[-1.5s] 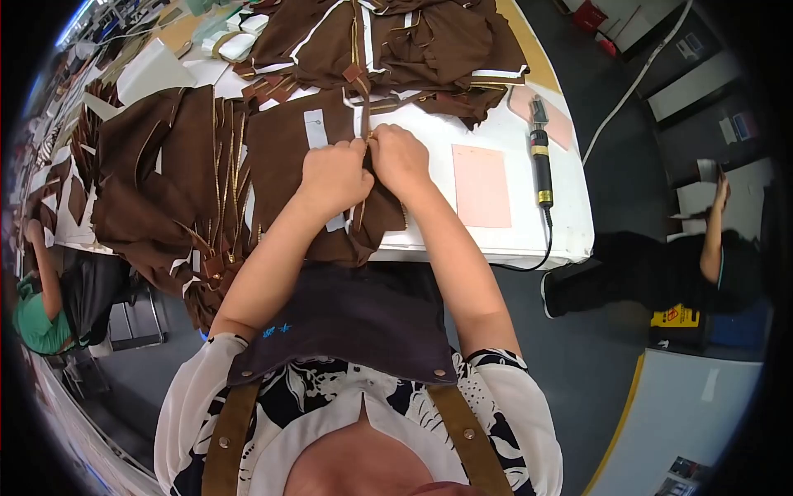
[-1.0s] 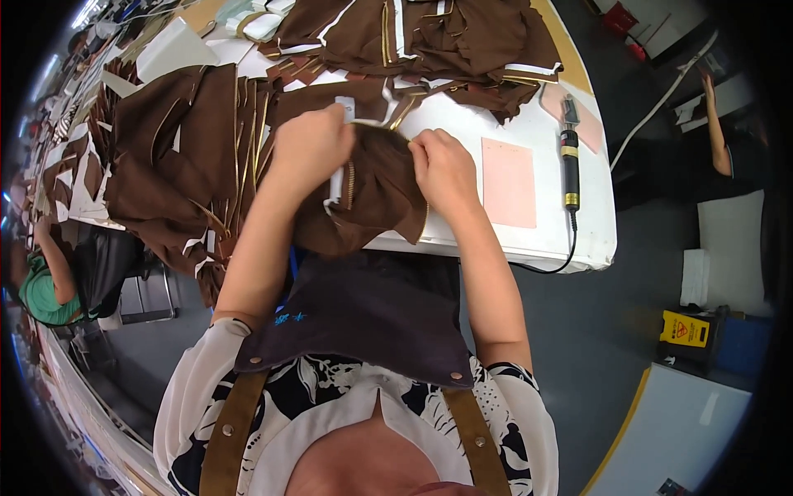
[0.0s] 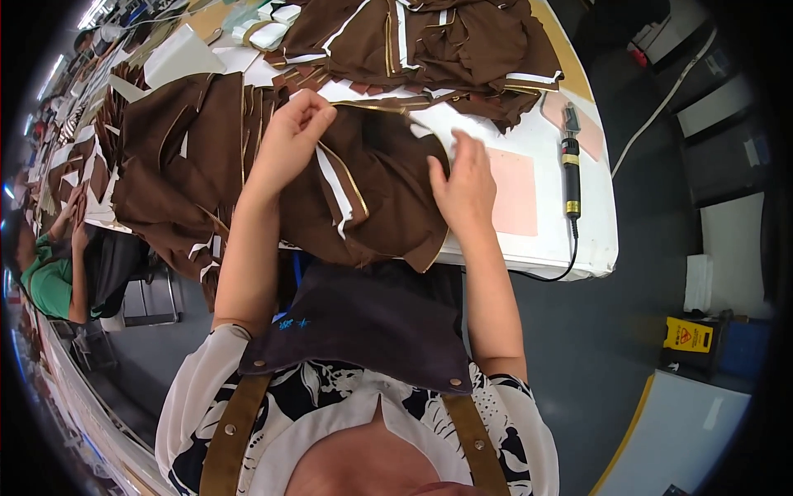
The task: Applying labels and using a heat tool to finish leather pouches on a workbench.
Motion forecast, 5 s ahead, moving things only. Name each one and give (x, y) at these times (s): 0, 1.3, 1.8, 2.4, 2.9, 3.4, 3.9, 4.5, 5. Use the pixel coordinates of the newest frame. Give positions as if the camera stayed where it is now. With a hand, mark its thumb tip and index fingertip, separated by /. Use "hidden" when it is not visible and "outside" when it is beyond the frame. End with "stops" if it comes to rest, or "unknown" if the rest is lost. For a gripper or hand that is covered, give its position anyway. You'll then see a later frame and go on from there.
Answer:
brown zippered fabric pouch: (365, 184) (334, 171) (383, 186) (378, 164) (386, 167) (387, 174) (389, 179) (394, 182) (396, 185)
left hand: (330, 111)/(321, 119) (381, 82)/(412, 69) (375, 117)/(395, 103) (340, 150)/(336, 135) (398, 183)/(400, 159) (376, 187)/(383, 148) (386, 203)/(400, 159) (397, 195)/(408, 163) (404, 221)/(407, 163)
right hand: (438, 158)/(450, 139) (371, 178)/(371, 172) (438, 215)/(453, 193) (420, 194)/(428, 169) (410, 208)/(400, 190) (418, 193)/(412, 166) (422, 160)/(415, 135) (487, 204)/(525, 176) (491, 214)/(539, 191)

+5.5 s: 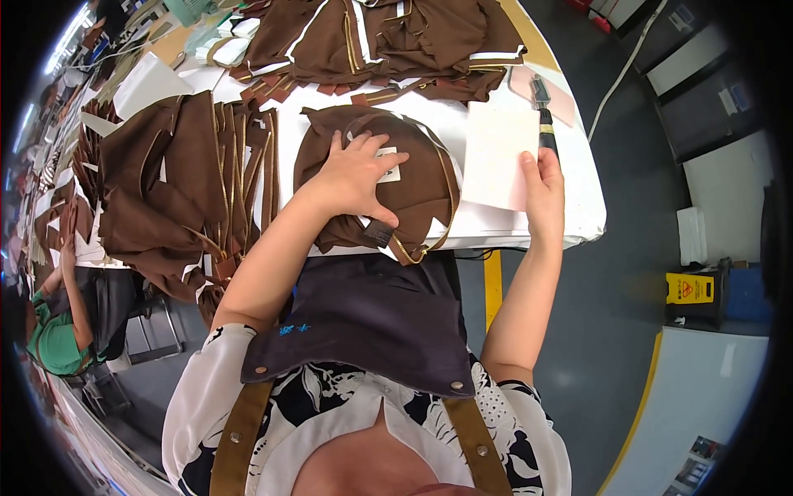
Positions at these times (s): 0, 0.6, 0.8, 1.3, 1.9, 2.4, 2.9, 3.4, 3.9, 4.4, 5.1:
brown zippered fabric pouch: (378, 180) (376, 177) (372, 178) (375, 183) (373, 184) (369, 188) (370, 185) (381, 178) (382, 172) (382, 170) (384, 158)
pink rectangular card: (499, 156) (446, 142) (443, 162) (432, 155) (435, 159) (428, 170) (419, 168) (425, 164) (430, 159) (422, 148) (424, 153)
left hand: (389, 227)/(402, 155) (373, 214)/(387, 178) (369, 211)/(388, 178) (370, 235)/(393, 186) (391, 255)/(406, 225) (386, 220)/(389, 157) (389, 221)/(395, 147) (380, 215)/(406, 173) (376, 216)/(414, 190) (362, 124)/(377, 114) (386, 241)/(391, 187)
right hand: (515, 156)/(514, 155) (462, 129)/(472, 128) (457, 146)/(461, 147) (443, 140)/(449, 140) (448, 145)/(459, 143) (438, 156)/(453, 169) (437, 208)/(436, 174) (462, 147)/(467, 151) (456, 111)/(451, 121) (414, 170)/(430, 142) (425, 199)/(422, 140)

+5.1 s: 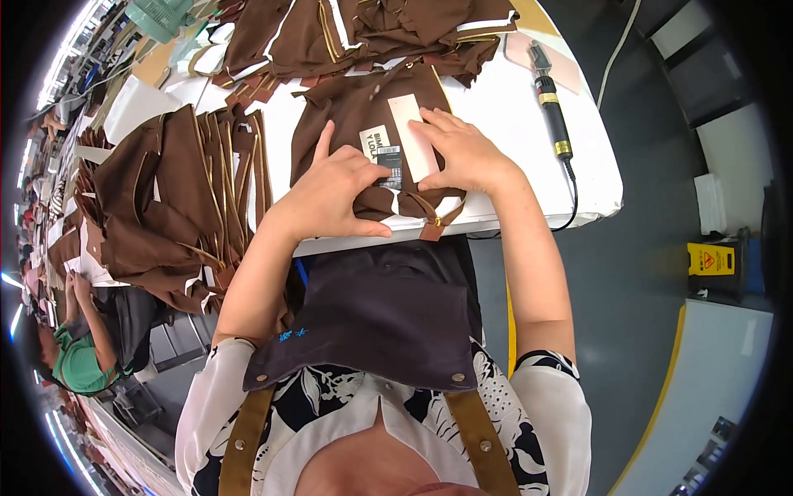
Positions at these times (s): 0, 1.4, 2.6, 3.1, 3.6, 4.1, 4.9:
brown zippered fabric pouch: (375, 146) (389, 140) (404, 138) (406, 139) (414, 137) (407, 135) (408, 132)
pink rectangular card: (413, 138) (426, 117) (448, 128) stops
black corded heat tool: (550, 107) (550, 107) (550, 107) (550, 107) (548, 101) (501, 192) (467, 166)
left hand: (384, 233)/(385, 176) (409, 195)/(400, 170) (415, 187)/(396, 182) (413, 215)/(410, 178) (422, 210)/(419, 178) (425, 206)/(431, 191) (425, 206)/(436, 197)
right hand: (424, 184)/(415, 122) (414, 156)/(419, 116) (422, 83)/(428, 82) (421, 84)/(412, 73) (554, 125)/(563, 113) (499, 231)/(507, 217) (469, 201)/(493, 206)

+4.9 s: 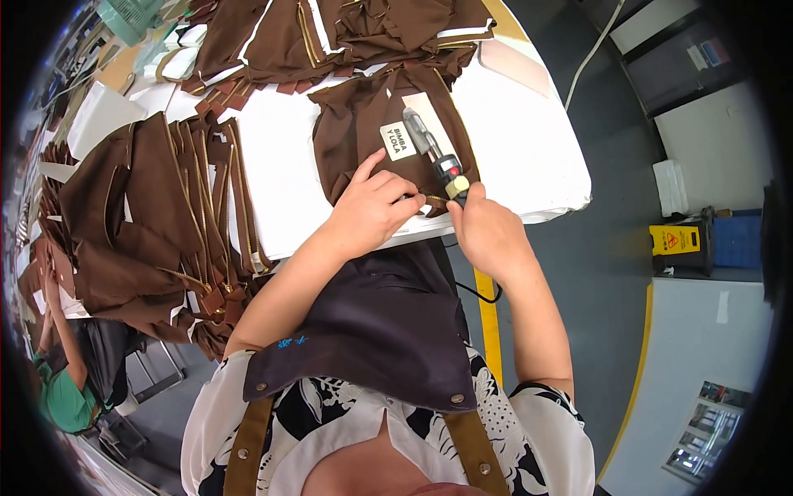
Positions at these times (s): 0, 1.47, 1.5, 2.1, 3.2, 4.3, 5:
brown zippered fabric pouch: (390, 139) (395, 139) (395, 138) (396, 137) (394, 137) (389, 146) (134, 139)
pink rectangular card: (430, 126) (430, 126) (430, 126) (430, 126) (430, 126) (430, 126) (437, 111)
black corded heat tool: (450, 171) (509, 220) (509, 214) (463, 204) (461, 195) (524, 111) (524, 111)
left hand: (409, 212)/(420, 202) (409, 211)/(420, 201) (409, 211)/(420, 200) (410, 212)/(421, 201) (407, 215)/(418, 200) (351, 146)/(334, 132) (92, 85)/(123, 53)
right hand: (453, 205)/(475, 208) (533, 251)/(552, 243) (536, 246)/(554, 238) (467, 240)/(489, 240) (467, 229)/(487, 231) (458, 117)/(462, 105) (455, 87)/(449, 85)

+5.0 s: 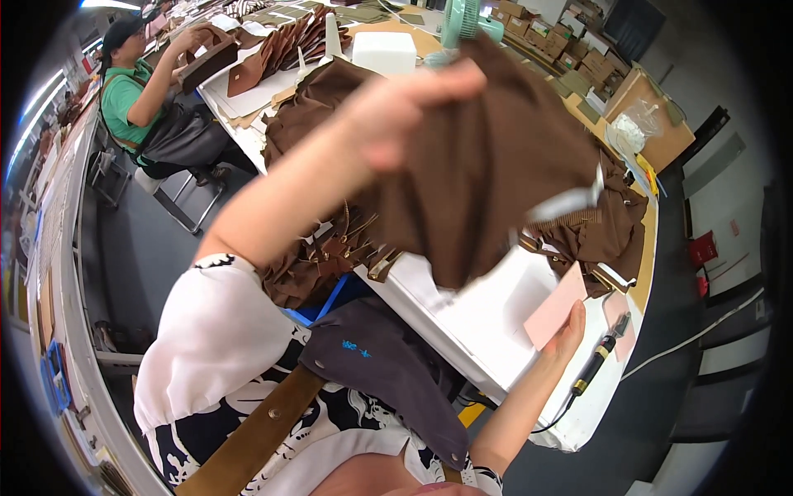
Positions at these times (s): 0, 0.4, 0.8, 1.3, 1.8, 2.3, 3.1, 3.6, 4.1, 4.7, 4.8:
brown zippered fabric pouch: (489, 161) (339, 140) (346, 134) stops
brown zippered fabric pouch: (512, 144) (512, 144) (512, 144) (508, 136) (587, 139) (461, 280) (436, 222) (448, 243) (460, 251) (476, 270) (470, 263)
pink rectangular card: (555, 306) (534, 295) (531, 305) (524, 304) (522, 308) (536, 319) (544, 317) (565, 331) stops
left hand: (464, 71)/(482, 77) (313, 88)/(303, 76) (374, 63)/(382, 33) (566, 175)/(569, 157) (599, 88)/(592, 80) (524, 271)/(524, 268) (426, 190)/(437, 180) (440, 262)/(466, 267) (441, 235)/(455, 241) (448, 285)/(440, 274) (458, 285)/(450, 267)
right hand: (576, 302)/(574, 298) (563, 289)/(559, 287) (557, 294)/(563, 293) (545, 293)/(554, 293) (541, 294)/(550, 293) (572, 317)/(582, 313) (529, 323)/(529, 318) (460, 293)/(460, 282) (495, 306)/(493, 304) (463, 301)/(510, 259) (466, 298)/(506, 250)

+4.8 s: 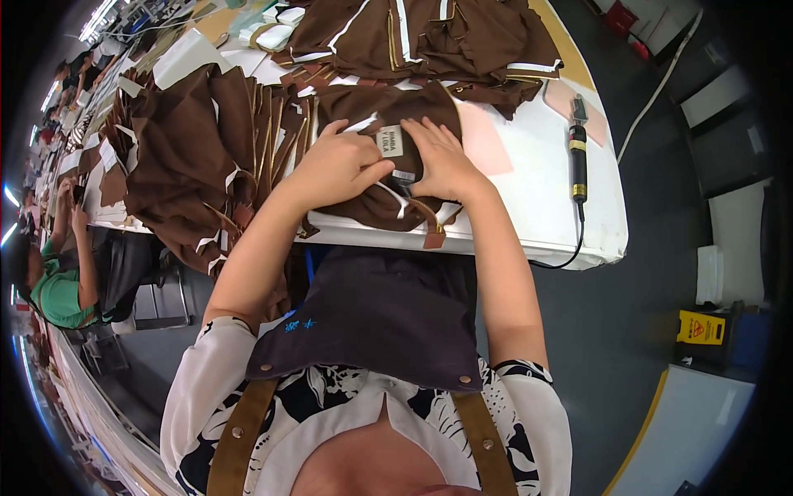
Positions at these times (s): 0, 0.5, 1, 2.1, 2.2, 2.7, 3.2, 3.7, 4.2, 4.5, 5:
brown zippered fabric pouch: (387, 155) (385, 163) (384, 166) (396, 164) (397, 165) (395, 170) (392, 173) (390, 176) stops
pink rectangular card: (483, 139) (483, 139) (469, 139) (468, 151) (466, 154) (448, 154) (439, 145) (439, 147) (439, 153) (440, 157) (432, 148)
left hand: (381, 182)/(363, 174) (392, 168)/(382, 152) (402, 207)/(388, 154) (397, 201)/(397, 161) (395, 201)/(398, 163) (390, 217)/(413, 188) (383, 226)/(394, 213) (380, 231)/(409, 226) (382, 231)/(405, 224) (377, 230)/(398, 222) (377, 234)/(405, 229)
right hand: (406, 188)/(408, 119) (405, 212)/(411, 198) (465, 174)/(499, 137) (497, 163)/(490, 151) (501, 160)/(490, 154) (466, 145)/(468, 149) (462, 141)/(471, 150) (459, 149)/(473, 164) (455, 152)/(464, 167) (454, 152)/(461, 169) (447, 146)/(458, 165)

